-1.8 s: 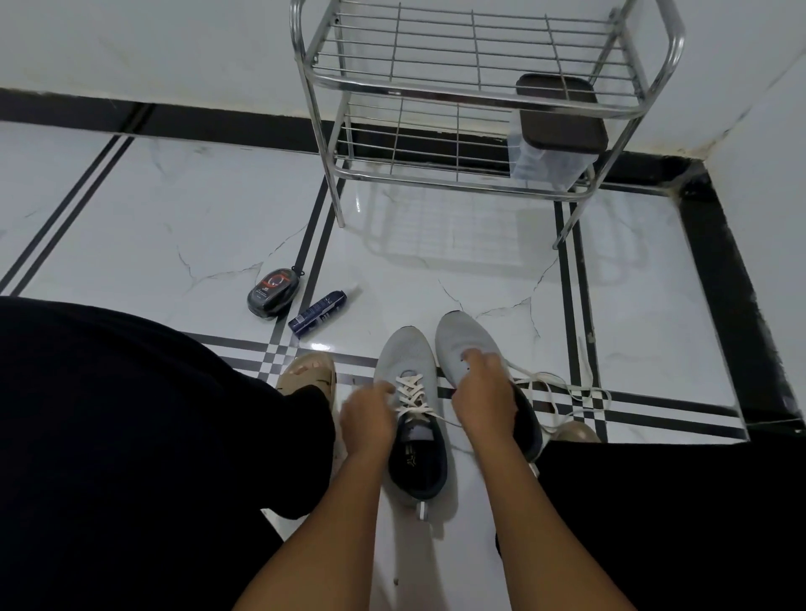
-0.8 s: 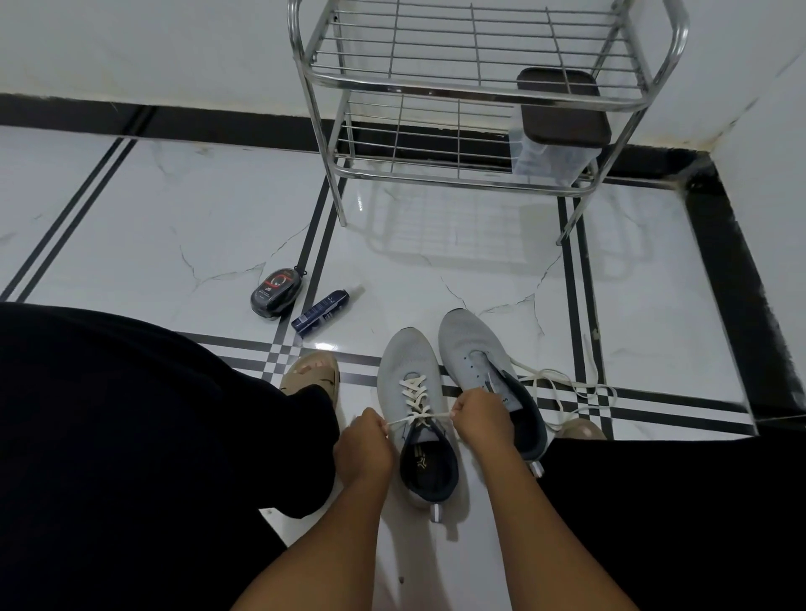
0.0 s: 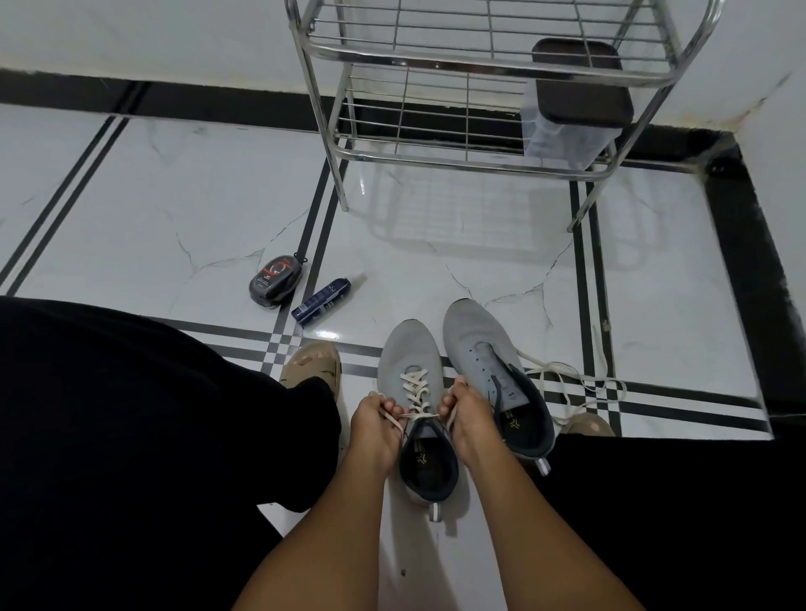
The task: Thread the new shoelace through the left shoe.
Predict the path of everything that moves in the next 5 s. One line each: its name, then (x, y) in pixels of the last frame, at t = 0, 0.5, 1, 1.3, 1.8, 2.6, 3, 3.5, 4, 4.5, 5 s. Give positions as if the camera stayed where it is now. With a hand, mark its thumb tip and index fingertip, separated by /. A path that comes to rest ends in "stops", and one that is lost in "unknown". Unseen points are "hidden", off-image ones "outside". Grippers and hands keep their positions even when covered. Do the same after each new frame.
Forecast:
white shoelace: (418, 406) (425, 402) (426, 395) (426, 394) (424, 394) (420, 397) (423, 409) (415, 407) (417, 405) (411, 399) (398, 364)
left hand: (382, 398)/(382, 404) (409, 393)/(421, 387) (415, 394)/(423, 379) (415, 394)/(423, 394) (428, 392)/(426, 401) (419, 400)/(418, 392) (417, 399)/(433, 390) (387, 395)/(387, 383) (388, 402)/(405, 404) (372, 397)/(383, 405) (372, 409)/(374, 404)
right hand: (454, 382)/(451, 394) (439, 384)/(429, 385) (437, 401)/(429, 381) (436, 397)/(433, 387) (433, 393)/(426, 390) (432, 398)/(434, 395) (431, 394)/(441, 399) (442, 404)/(458, 417) (439, 392)/(428, 390) (457, 389)/(454, 392) (441, 454)/(457, 444)

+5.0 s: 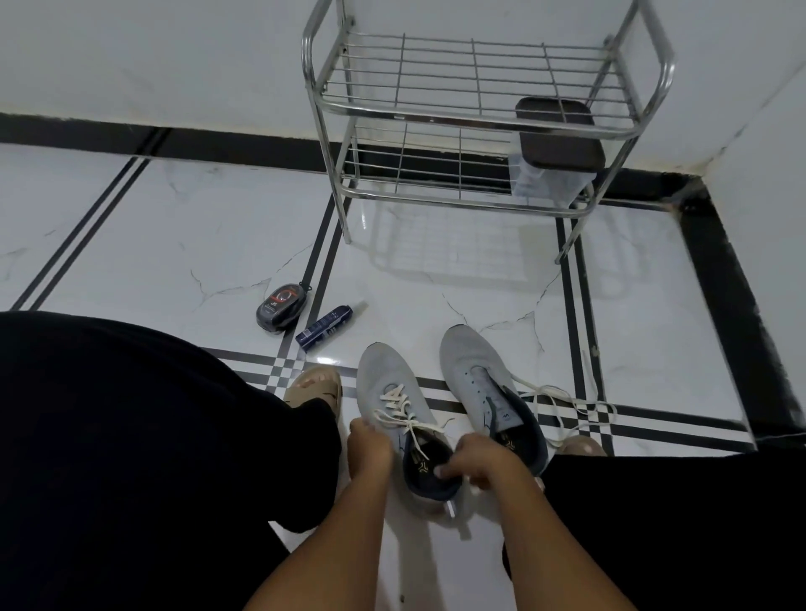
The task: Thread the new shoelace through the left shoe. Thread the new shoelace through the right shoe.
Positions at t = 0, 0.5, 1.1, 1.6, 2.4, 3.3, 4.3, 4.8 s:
grey sneaker: (405, 423) (392, 385) stops
grey sneaker: (491, 396) (483, 385) (451, 404) (453, 409) (457, 424) stops
white shoelace: (558, 406) (558, 406) (558, 406) (552, 398) (531, 370) (564, 373) (505, 367) (502, 368)
left hand: (372, 429)/(373, 424) (383, 423)/(371, 395) (442, 427)/(454, 399) (445, 418)/(457, 414) (485, 373)/(496, 363) (468, 316)/(482, 315) (481, 346)/(481, 350) (474, 349)/(483, 363)
right hand: (439, 473)/(454, 464) (492, 396)/(492, 390) (484, 467)/(478, 457) (552, 424)/(546, 426) (527, 358)/(521, 358) (588, 377)/(581, 382) (495, 364)/(490, 361) (492, 365)/(489, 368)

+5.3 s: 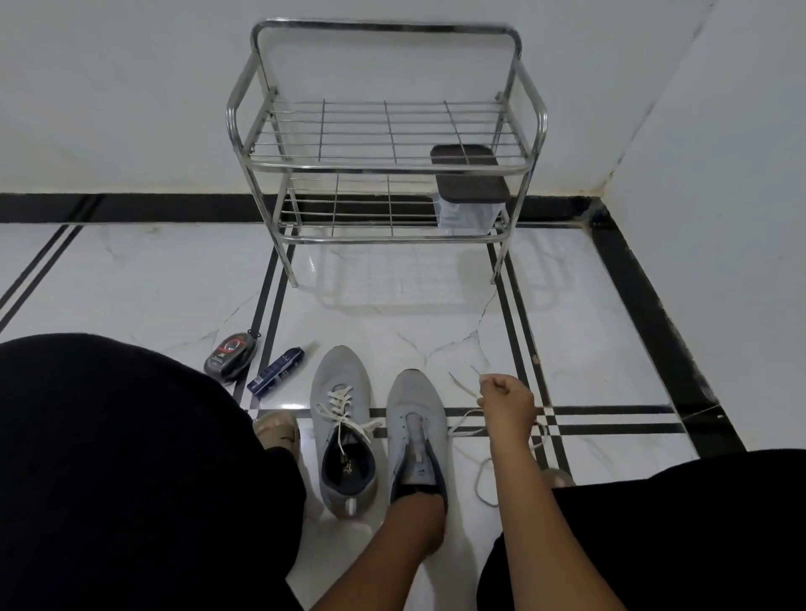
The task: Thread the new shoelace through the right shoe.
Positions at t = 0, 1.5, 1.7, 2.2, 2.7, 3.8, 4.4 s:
grey sneaker: (417, 454) (420, 498) (418, 500) (419, 501) (417, 501) (423, 500) (422, 494)
white shoelace: (479, 416) (493, 436) (492, 437) (492, 435) (491, 435) (486, 440) (480, 443)
left hand: (429, 536)/(418, 516) (408, 453)/(413, 464) (402, 455)/(410, 459) (403, 454)/(410, 455) (404, 455)/(411, 456) (379, 419)/(384, 417) (408, 446)/(400, 460)
right hand: (488, 379)/(483, 379) (419, 451)/(416, 449) (416, 451)/(412, 453) (418, 452)/(427, 443) (426, 444)/(425, 436) (455, 490)/(456, 495) (455, 480)/(452, 484)

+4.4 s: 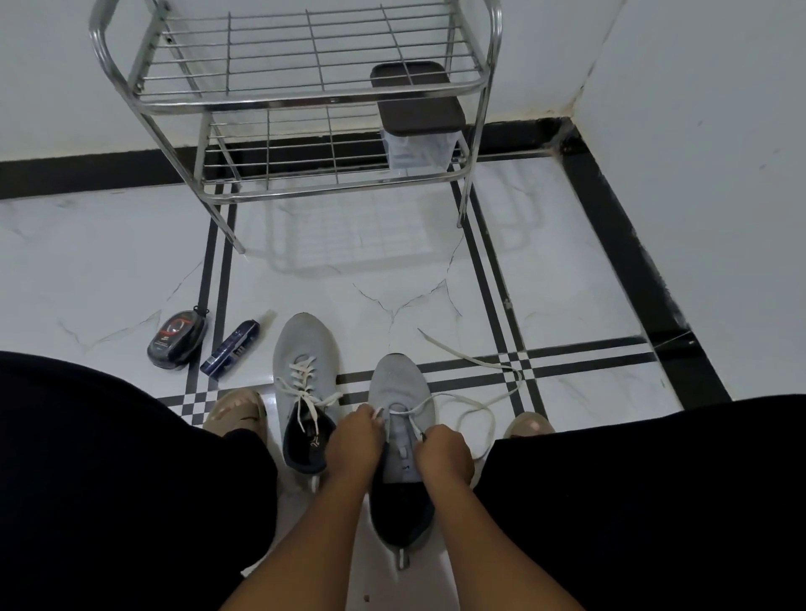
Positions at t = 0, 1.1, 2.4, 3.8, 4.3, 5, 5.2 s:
white shoelace: (453, 398) (417, 416) (425, 391) (429, 400) (423, 399) (426, 410) (422, 407)
left hand: (378, 411)/(372, 425) (322, 382)/(328, 391) (373, 413)/(369, 400) (393, 442)/(383, 441) (380, 446)/(379, 440) (378, 444)/(376, 441) (392, 442)/(378, 441)
right hand: (430, 438)/(428, 441) (424, 440)/(430, 441) (463, 374)/(459, 366) (412, 415)/(417, 419) (418, 405)/(417, 404) (442, 421)/(443, 407) (436, 406)/(426, 400)

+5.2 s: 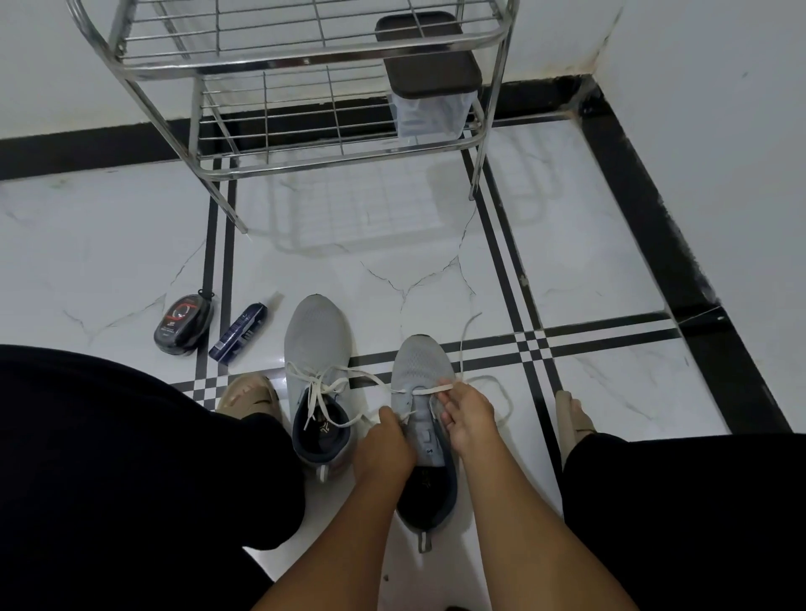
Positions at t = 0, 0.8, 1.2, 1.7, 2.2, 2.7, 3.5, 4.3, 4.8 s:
white shoelace: (437, 389) (459, 351) (478, 328) (437, 329) (371, 331) (424, 346) (373, 371) stops
left hand: (407, 425)/(393, 424) (387, 371)/(400, 378) (461, 332)/(480, 334) (373, 334)/(382, 354) (282, 344)/(287, 349) (414, 340)/(421, 349) (419, 387)/(422, 394) stops
right hand: (451, 388)/(440, 382) (538, 321)/(537, 319) (468, 321)/(466, 331) (503, 302)/(501, 312) (452, 319)/(455, 320) (428, 327)/(435, 328) (436, 395)/(432, 402) (441, 403)/(436, 395) (439, 405)/(433, 395)

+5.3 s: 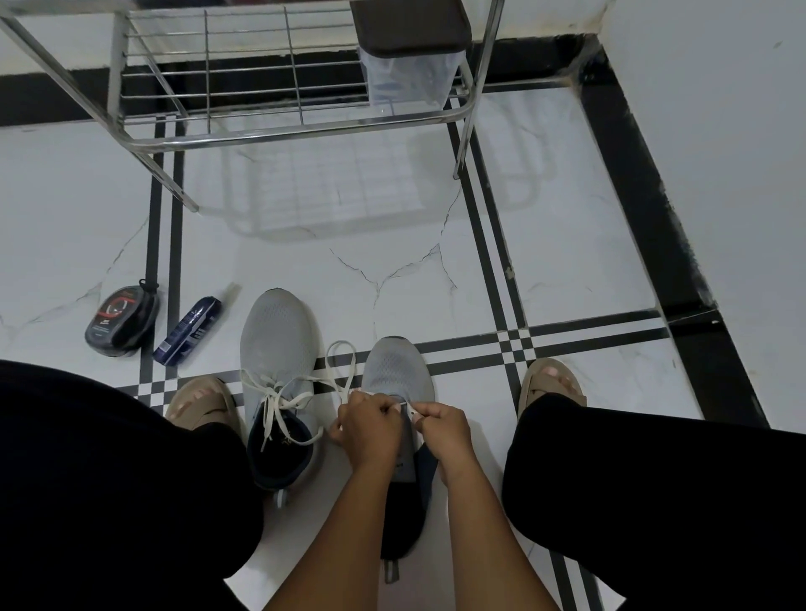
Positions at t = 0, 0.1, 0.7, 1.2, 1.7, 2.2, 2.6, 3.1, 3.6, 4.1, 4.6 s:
white shoelace: (343, 375) (343, 376) (345, 375) (348, 370) (420, 409) (383, 406) (415, 408) (424, 401) (403, 411) stops
left hand: (389, 403)/(397, 401) (390, 404)/(397, 400) (391, 409)/(398, 404) (393, 406)/(400, 404) (399, 429)/(353, 388) (377, 447)/(362, 436) (353, 449)/(352, 443) (386, 432)/(368, 425) (378, 405)/(379, 422) (376, 408)/(377, 417) (382, 391)/(381, 408)
right hand: (415, 419)/(412, 404) (416, 418)/(412, 402) (411, 419)/(408, 407) (413, 398)/(409, 401) (573, 356)/(551, 347) (424, 419)/(417, 417) (542, 385)/(531, 374) (413, 412)/(410, 421) (423, 406)/(422, 416) (435, 410)/(433, 414) (458, 405)/(447, 410)

